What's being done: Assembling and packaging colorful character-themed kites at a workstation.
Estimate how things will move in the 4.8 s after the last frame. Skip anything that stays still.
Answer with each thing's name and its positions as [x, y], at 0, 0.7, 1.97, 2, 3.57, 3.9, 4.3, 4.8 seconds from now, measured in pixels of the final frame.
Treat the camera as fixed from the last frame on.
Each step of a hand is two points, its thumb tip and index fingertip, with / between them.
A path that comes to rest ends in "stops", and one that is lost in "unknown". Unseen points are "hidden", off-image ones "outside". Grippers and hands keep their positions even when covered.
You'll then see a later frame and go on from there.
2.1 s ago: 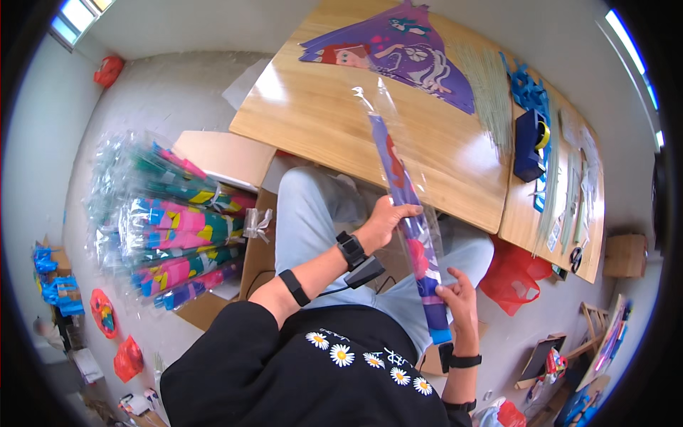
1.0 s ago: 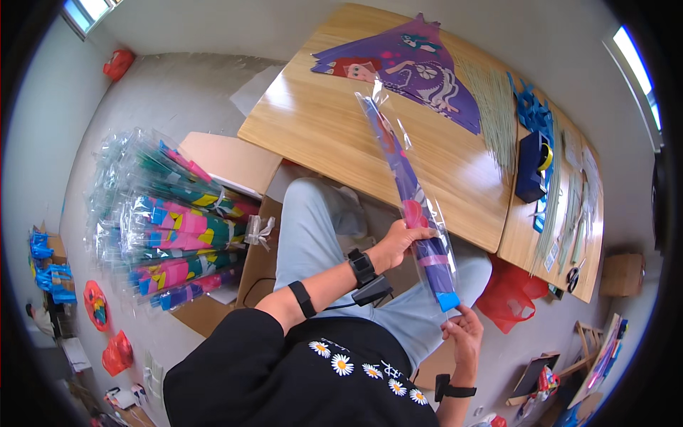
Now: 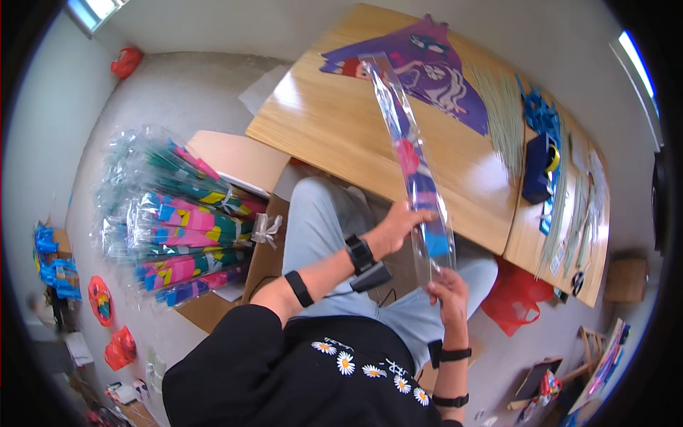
rolled purple kite in clear sleeve: [408, 158] [413, 97] [415, 106] stops
left hand: [435, 213]/[437, 202] [407, 173]/[414, 155] [412, 190]/[420, 168] [412, 190]/[420, 169] [405, 200]/[406, 193] [400, 203]/[402, 190] [403, 230]/[417, 211] [403, 228]/[417, 200]
right hand: [431, 284]/[434, 268] [423, 205]/[422, 210] [411, 272]/[406, 265] [411, 271]/[405, 264] [424, 213]/[424, 190] [424, 194]/[427, 192] [423, 190]/[425, 188] [423, 188]/[426, 186]

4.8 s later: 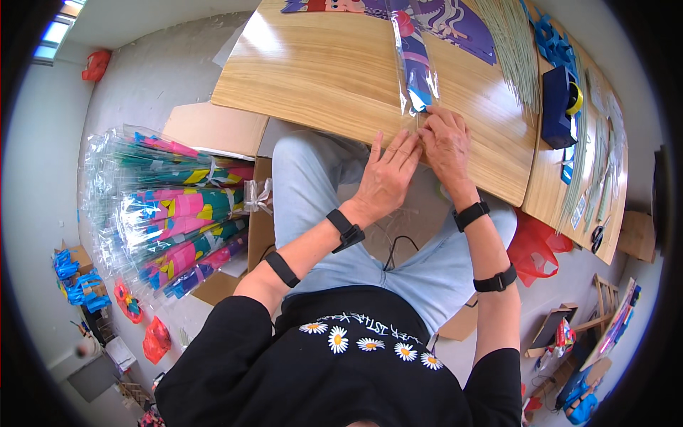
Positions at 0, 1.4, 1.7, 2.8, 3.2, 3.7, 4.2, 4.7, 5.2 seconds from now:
rolled purple kite in clear sleeve: [408, 37] [407, 38] [412, 36] [411, 38] [412, 38] [421, 47] [419, 48] [413, 132] [92, 228]
left hand: [406, 179]/[419, 146] [410, 178]/[421, 142] [412, 175]/[423, 140] [407, 173]/[420, 141] [400, 173]/[416, 145] [403, 175]/[414, 163] [413, 165]/[419, 162] [420, 108]/[442, 95] [36, 230]/[34, 226]
right hand: [425, 131]/[429, 128] [452, 124]/[456, 121] [450, 131]/[456, 126] [443, 132]/[449, 132] [422, 157]/[435, 127] [427, 167]/[433, 149] [441, 167]/[439, 156] [488, 311]/[493, 303] [465, 211]/[473, 174]

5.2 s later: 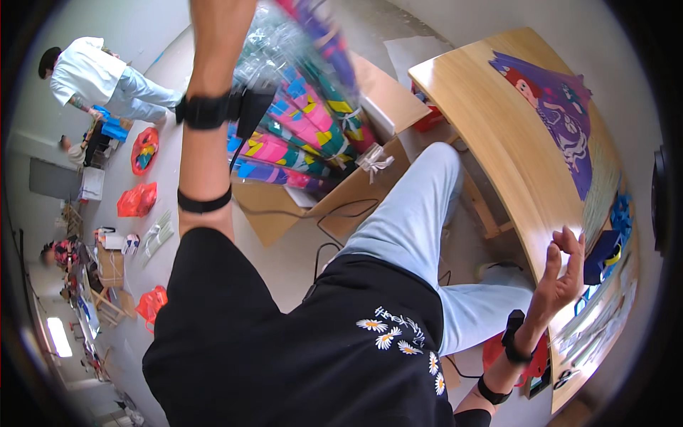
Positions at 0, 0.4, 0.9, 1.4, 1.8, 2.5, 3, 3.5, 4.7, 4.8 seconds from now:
rolled purple kite in clear sleeve: [320, 37] [292, 154] [285, 146] [285, 146] [285, 146] [285, 146] hidden hidden hidden hidden
long clear plastic sleeve: [370, 158] [370, 158] [368, 160] [360, 164] [375, 142] [374, 158] [372, 140] [368, 159] [359, 138] [364, 125]
white ribbon tie: [375, 163] [375, 163] [375, 163] [361, 166] [367, 161] [383, 202] [381, 171] [371, 155] [339, 123] [335, 111]
left hand: outside [273, 153]/[266, 154] [358, 162]/[353, 173] [346, 163]/[348, 161] [357, 149]/[356, 150] [348, 131]/[347, 128] [368, 158]/[378, 160] [361, 146]/[363, 141] [337, 119]/[341, 117] [322, 100]/[327, 99]
right hand: [555, 245]/[567, 228] [524, 237]/[530, 227] [492, 225]/[495, 219] [445, 188]/[447, 184] [385, 165]/[389, 161] [396, 198]/[396, 188] [385, 166]/[395, 171] [389, 171]/[396, 178] [390, 142]/[399, 155] [391, 136]/[397, 148]

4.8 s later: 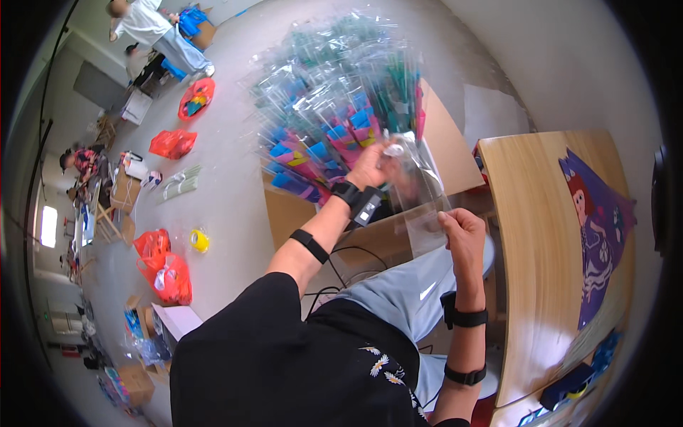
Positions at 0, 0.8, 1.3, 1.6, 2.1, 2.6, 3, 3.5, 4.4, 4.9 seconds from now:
long clear plastic sleeve: [418, 192] [419, 194] [423, 196] [422, 192] [456, 225] [571, 273] [598, 281] [578, 242] [564, 265] [560, 272]
white ribbon tie: [396, 149] [397, 148] [404, 143] [398, 123] [413, 115] [484, 233] [515, 322] [525, 304] [511, 299] hidden
left hand: [388, 138]/[393, 139] [399, 125]/[411, 125] [400, 125]/[409, 123] [393, 109]/[402, 107] [413, 85]/[420, 84] [609, 94]/[610, 94] [627, 146]/[628, 144] [604, 138]/[605, 134] [576, 238]/[582, 230] [601, 160]/[606, 152]
right hand: [439, 215]/[440, 228] [436, 235]/[436, 242] [448, 249]/[446, 254] [456, 259]/[454, 265] [487, 298]/[484, 302] [517, 365]/[513, 367] [484, 416]/[477, 419] [536, 326]/[555, 312] [541, 312]/[539, 304] [498, 361]/[495, 360]

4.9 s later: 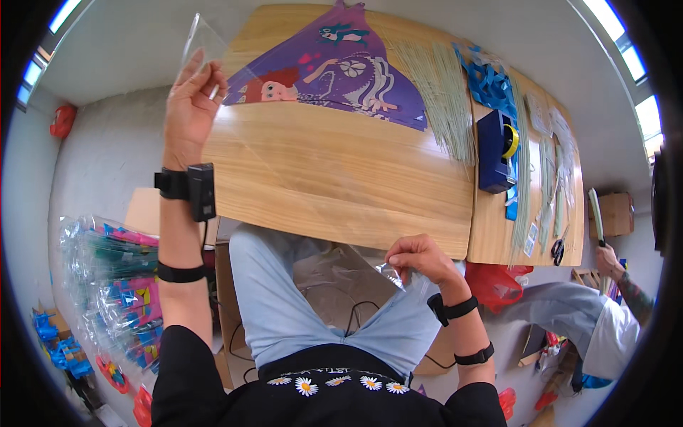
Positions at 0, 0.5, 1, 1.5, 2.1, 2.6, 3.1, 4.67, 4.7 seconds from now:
long clear plastic sleeve: [293, 176] [319, 161] [347, 142] [361, 153] [365, 157] [376, 151] stops
left hand: [200, 73]/[204, 54] [248, 120]/[230, 113] [383, 255]/[388, 242] [359, 240]/[360, 238] [359, 227]/[362, 206] [365, 212]/[378, 201] [364, 213]/[380, 201] [373, 224]/[380, 212] [372, 224]/[380, 212]
right hand: [390, 261]/[388, 263] [379, 217]/[379, 222] [372, 195]/[374, 201] [376, 193]/[377, 193] [389, 237]/[386, 222] [390, 252]/[391, 233] [381, 237]/[380, 226] [389, 237]/[388, 234] [388, 238]/[387, 235]

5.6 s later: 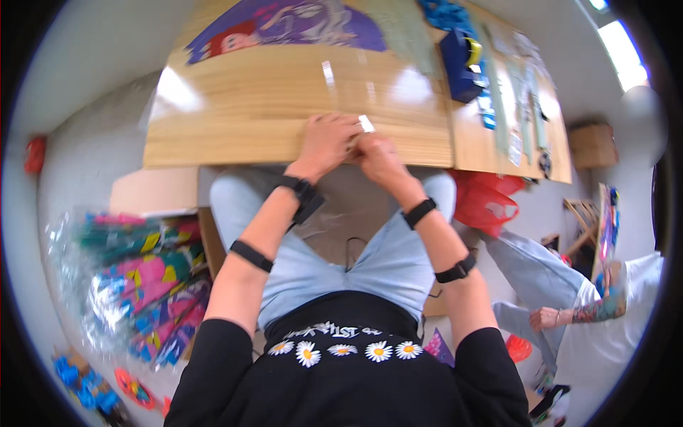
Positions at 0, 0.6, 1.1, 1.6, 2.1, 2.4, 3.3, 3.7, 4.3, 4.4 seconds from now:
long clear plastic sleeve: [345, 69] [345, 76] [340, 76] [340, 83] [344, 84] [344, 85] [329, 86] stops
left hand: [352, 145]/[361, 133] [343, 147]/[353, 130] [345, 149]/[355, 132] [348, 153]/[356, 131] [347, 153]/[355, 132] [347, 152]/[356, 131] [345, 170]/[351, 149] [342, 192]/[341, 181] [338, 187]/[337, 187] [339, 186]/[337, 188]
right hand: [361, 154]/[360, 155] [366, 173]/[366, 172] [364, 147]/[359, 136] [372, 149]/[368, 150] [371, 164]/[369, 161] [375, 203]/[373, 201] [365, 185]/[359, 183] [369, 177]/[366, 173] [341, 202]/[348, 196] [339, 201]/[345, 196]

